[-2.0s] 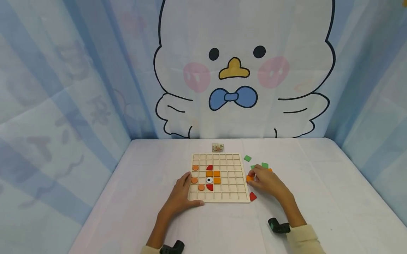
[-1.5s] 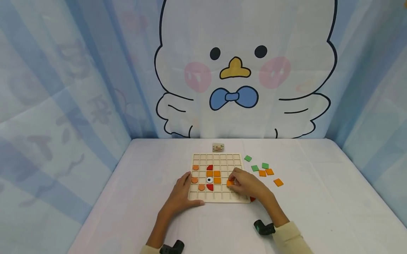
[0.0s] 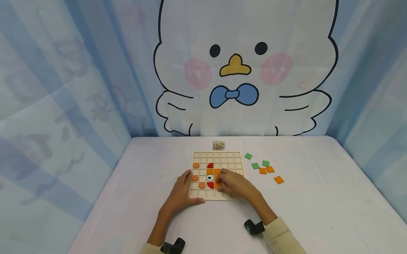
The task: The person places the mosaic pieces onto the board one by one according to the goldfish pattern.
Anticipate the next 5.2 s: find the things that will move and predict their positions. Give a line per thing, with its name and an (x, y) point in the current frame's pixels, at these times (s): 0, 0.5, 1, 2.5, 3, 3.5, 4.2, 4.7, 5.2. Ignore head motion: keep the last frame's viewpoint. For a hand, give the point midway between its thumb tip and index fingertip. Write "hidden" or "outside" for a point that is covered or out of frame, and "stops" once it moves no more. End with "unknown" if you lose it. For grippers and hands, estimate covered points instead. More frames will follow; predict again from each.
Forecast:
orange square tile: (263, 171) (263, 171) hidden (263, 172) (254, 172) (236, 172) (225, 172) stops
right hand: (218, 186) (224, 180) (242, 172) (262, 174) (254, 172) (236, 173) (225, 172) stops

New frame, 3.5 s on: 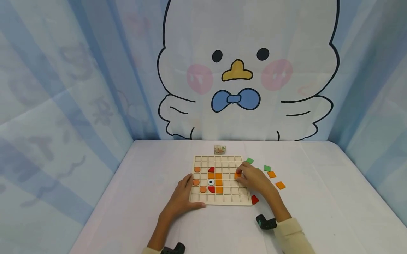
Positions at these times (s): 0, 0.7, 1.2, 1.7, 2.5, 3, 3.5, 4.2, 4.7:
orange square tile: (237, 176) (226, 175) stops
right hand: (237, 176) (226, 176) (225, 176) (226, 176) (250, 168) (271, 171) (276, 178) (272, 176) (271, 177)

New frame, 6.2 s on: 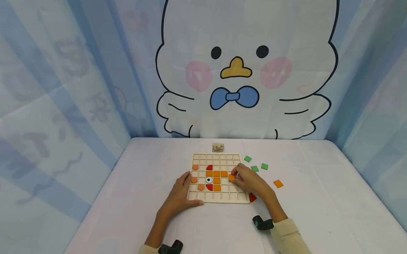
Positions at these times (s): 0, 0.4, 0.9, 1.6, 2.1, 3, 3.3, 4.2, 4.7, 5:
orange square tile: (232, 178) (225, 181) stops
orange square tile: (279, 183) (279, 183) (279, 183) (279, 183) (279, 183) (279, 183) (279, 183) (276, 183) (271, 182) (262, 181)
right hand: (233, 177) (226, 180) (225, 180) (225, 180) (227, 180) (267, 179) (278, 183) (276, 184) (270, 183) (262, 182)

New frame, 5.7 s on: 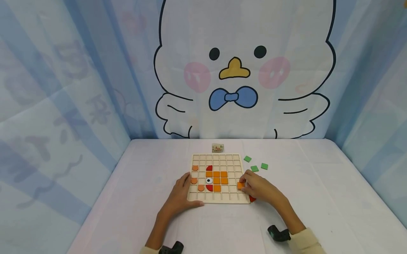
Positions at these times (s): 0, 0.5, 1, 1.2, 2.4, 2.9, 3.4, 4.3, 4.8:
orange square tile: (241, 186) (228, 189) stops
green square tile: (247, 159) (247, 159) (247, 159) (247, 159) (247, 159) (247, 159) (247, 159) (240, 160) (231, 162)
right hand: (241, 186) (227, 189) (225, 189) (225, 189) (232, 182) (247, 163) (249, 158) (241, 159) (231, 161)

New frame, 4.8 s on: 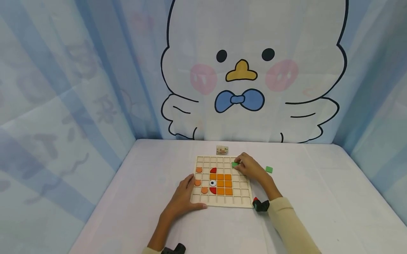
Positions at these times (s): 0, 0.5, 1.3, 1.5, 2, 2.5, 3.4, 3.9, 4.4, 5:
green square tile: (269, 169) (269, 169) (269, 169) (269, 169) (269, 169) (269, 170) (269, 170) (267, 169) (248, 170) (235, 171)
right hand: (236, 164) (235, 163) (235, 164) (236, 164) (241, 162) (258, 164) (268, 170) (266, 168) (248, 169) (236, 171)

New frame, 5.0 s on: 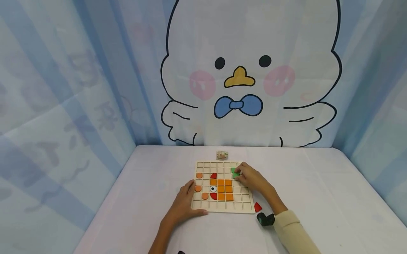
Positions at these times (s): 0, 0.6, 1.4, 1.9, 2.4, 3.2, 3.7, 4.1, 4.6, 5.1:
green square tile: (260, 177) (260, 177) (260, 177) (260, 177) (260, 177) (260, 177) (257, 175) (247, 176) (242, 175) (242, 175)
right hand: (236, 175) (236, 176) (238, 173) (251, 172) (261, 176) (259, 176) (256, 175) (247, 175) (242, 175) (242, 175)

